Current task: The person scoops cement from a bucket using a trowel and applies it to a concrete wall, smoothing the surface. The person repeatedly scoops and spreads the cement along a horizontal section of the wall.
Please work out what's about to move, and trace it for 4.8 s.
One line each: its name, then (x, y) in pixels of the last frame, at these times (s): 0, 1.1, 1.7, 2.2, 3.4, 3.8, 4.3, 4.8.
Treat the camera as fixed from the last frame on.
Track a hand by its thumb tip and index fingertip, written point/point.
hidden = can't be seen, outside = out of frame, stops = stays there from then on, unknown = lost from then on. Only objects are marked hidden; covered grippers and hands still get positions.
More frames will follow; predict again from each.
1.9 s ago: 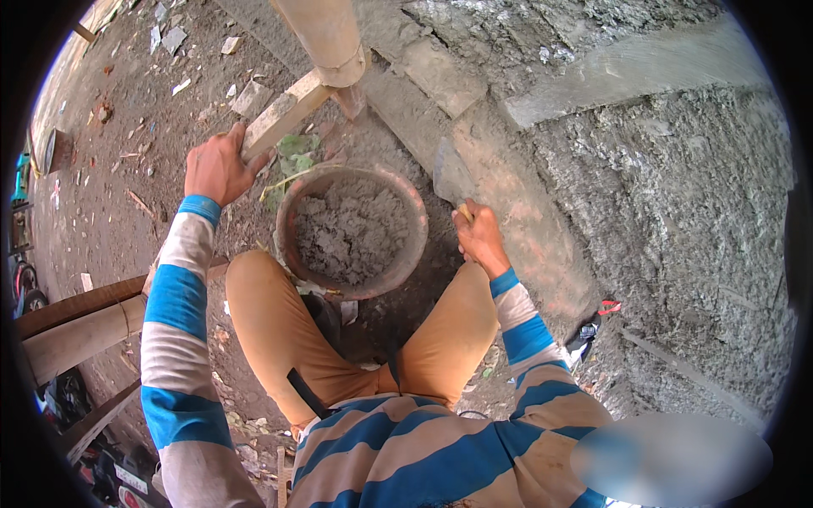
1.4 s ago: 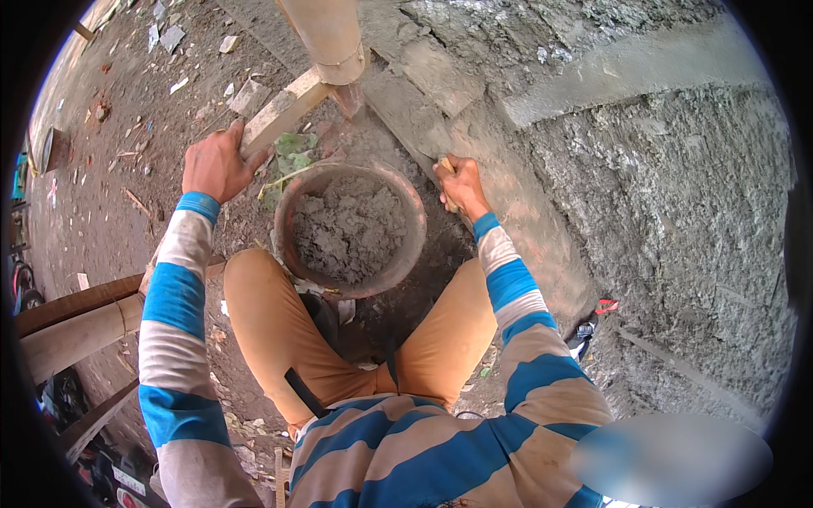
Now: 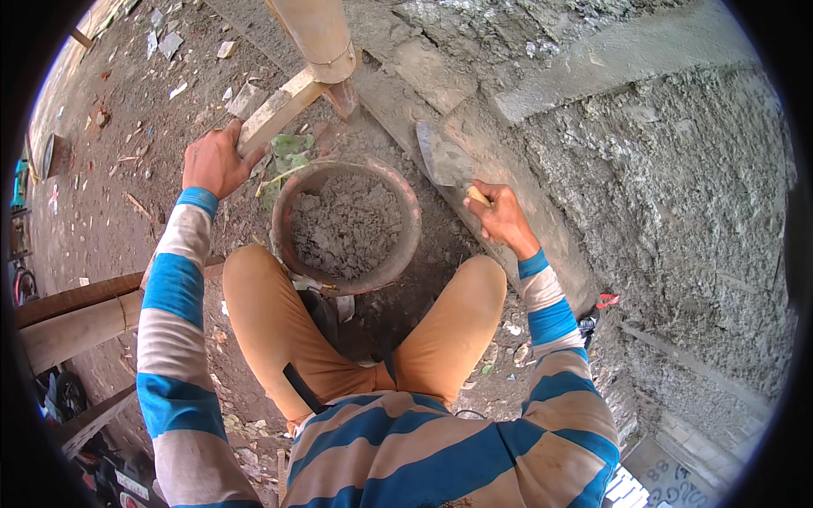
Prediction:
metal trowel with yellowish wooden handle: (451, 168) (417, 127) (407, 122) (416, 119) (377, 71) (394, 60) (459, 119) (385, 224)
right hand: (467, 200)/(470, 187) (415, 143)/(420, 139) (411, 137)/(413, 133) (418, 145)/(424, 129) (381, 53)/(386, 56) (392, 55)/(394, 59) (457, 130)/(459, 114) (407, 220)/(403, 228)

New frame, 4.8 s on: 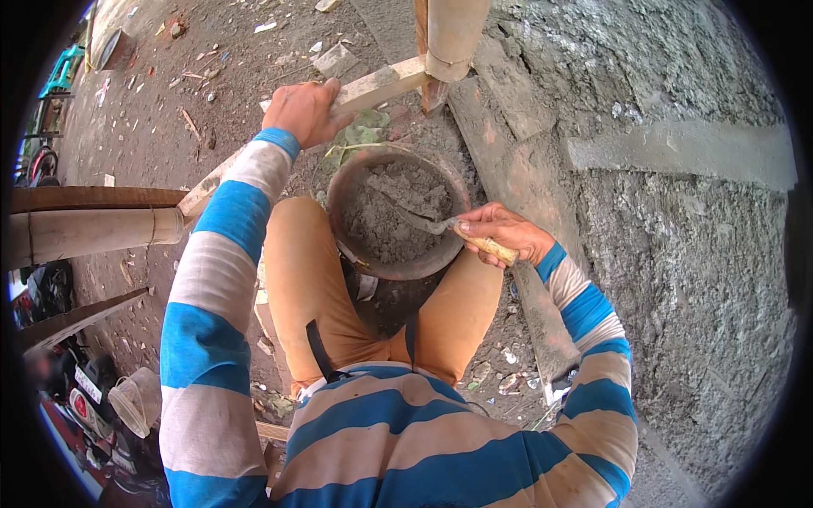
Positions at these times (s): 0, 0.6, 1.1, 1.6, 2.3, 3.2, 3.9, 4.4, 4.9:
metal trowel with yellowish wooden handle: (434, 222) (536, 134) (516, 82) (529, 121) (527, 130) (527, 130) (527, 130) (527, 130) (531, 123)
right hand: (463, 228)/(454, 233) (548, 156)/(547, 161) (522, 101)/(524, 101) (488, 142)/(489, 138) (385, 238)/(386, 216) (396, 184)/(401, 183) (383, 177)/(387, 180) (533, 240)/(532, 233) (516, 159)/(533, 156)

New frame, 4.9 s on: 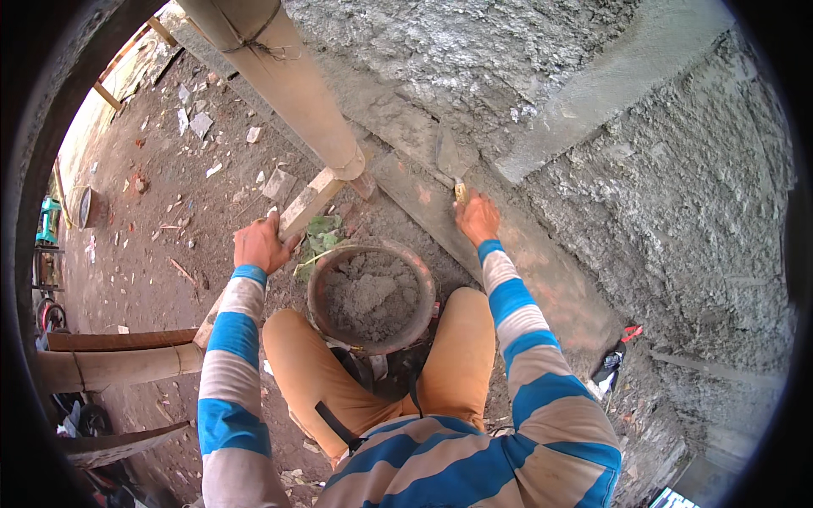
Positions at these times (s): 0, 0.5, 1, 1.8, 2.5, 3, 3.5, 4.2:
metal trowel with yellowish wooden handle: (455, 168) (444, 174) (386, 131) (406, 113) (403, 267) (406, 235) (425, 153) (365, 106)
right hand: (458, 205)/(472, 195) (444, 194)/(452, 199) (382, 132)/(389, 129) (405, 131)/(413, 121) (455, 292)/(432, 265) (453, 278)/(440, 245) (431, 176)/(431, 164) (360, 115)/(367, 102)

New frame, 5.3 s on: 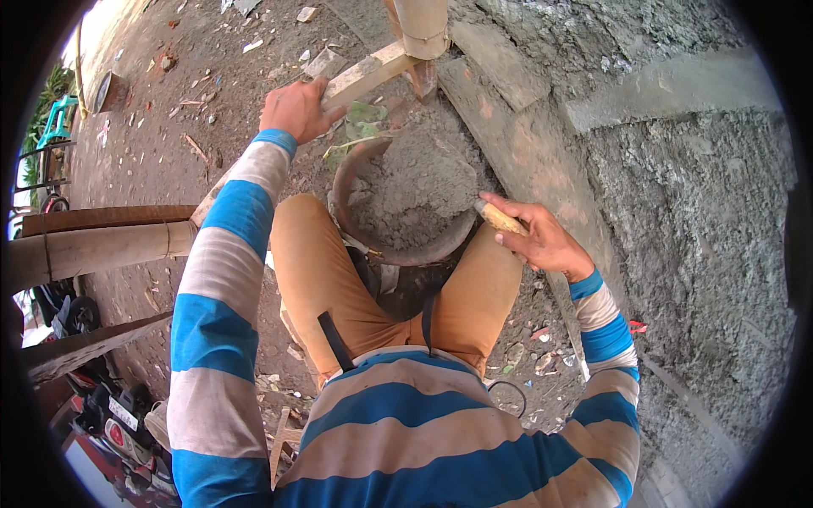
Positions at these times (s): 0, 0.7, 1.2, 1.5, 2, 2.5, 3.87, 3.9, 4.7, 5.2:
metal trowel with yellowish wooden handle: (455, 188) (470, 159) (505, 53) (496, 48) (441, 27) (469, 33) (479, 152) (475, 160) (465, 37) outside
left hand: (343, 109)/(320, 91) (331, 116)/(304, 101) (328, 125)/(298, 111) (321, 128)/(293, 114) (324, 127)/(296, 112) (322, 132)/(295, 106) (334, 113)/(310, 101) (335, 113)/(310, 100) (325, 124)/(296, 107) (318, 137)/(298, 106)
right hand: (500, 228)/(486, 185) (528, 215)/(512, 173) (485, 72)/(489, 67) (480, 65)/(487, 56) (453, 42)/(451, 39) (484, 48)/(479, 42) (527, 208)/(518, 174) (522, 213)/(510, 179) (468, 51)/(474, 51) outside

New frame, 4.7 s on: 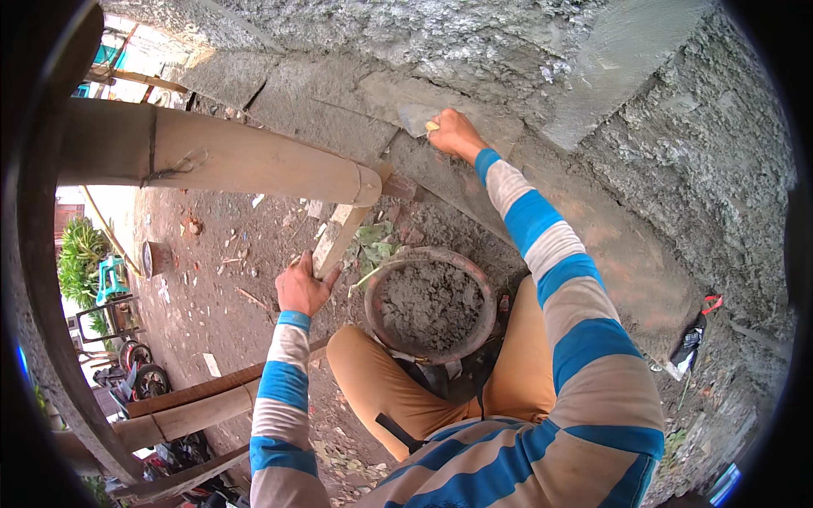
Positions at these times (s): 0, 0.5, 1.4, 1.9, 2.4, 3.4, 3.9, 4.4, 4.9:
metal trowel with yellowish wooden handle: (420, 121) (364, 84) (356, 74) (335, 81) (344, 79) (505, 254) (455, 328) (447, 354) (471, 160)
left hand: (339, 269)/(310, 262) (337, 283)/(310, 263) (343, 279)/(320, 252) (319, 312)/(314, 294) (344, 284)/(323, 261) (340, 260)/(316, 245) (344, 256)/(318, 241) (343, 258)/(320, 245) (337, 265)/(313, 260)
right hand: (430, 134)/(437, 128) (366, 88)/(372, 85) (357, 83)/(360, 77) (338, 85)/(342, 83) (342, 89)/(343, 78) (556, 291)/(545, 259) (492, 337)/(482, 315) (500, 357)/(482, 341) (514, 201)/(509, 173)

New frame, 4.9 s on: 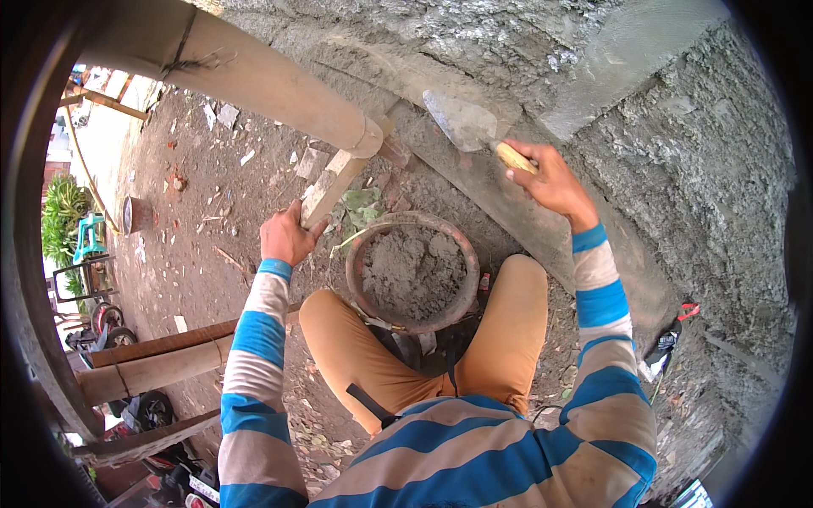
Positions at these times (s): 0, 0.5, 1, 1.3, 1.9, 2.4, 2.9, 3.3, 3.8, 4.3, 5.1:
metal trowel with yellowish wooden handle: (473, 130) (398, 85) (350, 65) (367, 56) (474, 191) (422, 293) (492, 203) (460, 128) (364, 78) (386, 72) (384, 51)
left hand: (324, 220)/(299, 213) (321, 233)/(293, 226) (328, 234)/(300, 219) (328, 233)/(301, 220) (327, 214)/(304, 204) (329, 211)/(307, 196) (328, 215)/(304, 204) (325, 220)/(299, 214) (319, 239)/(290, 224) (322, 244)/(300, 215) (320, 242)/(296, 222)
right hand: (510, 173)/(507, 148) (394, 112)/(398, 108) (345, 74)/(352, 73) (368, 66)/(374, 57) (526, 232)/(516, 203) (493, 315)/(455, 303) (525, 260)/(526, 227) (480, 164)/(481, 142) (382, 82)/(378, 83) (406, 76)/(401, 72) (385, 59)/(389, 52)

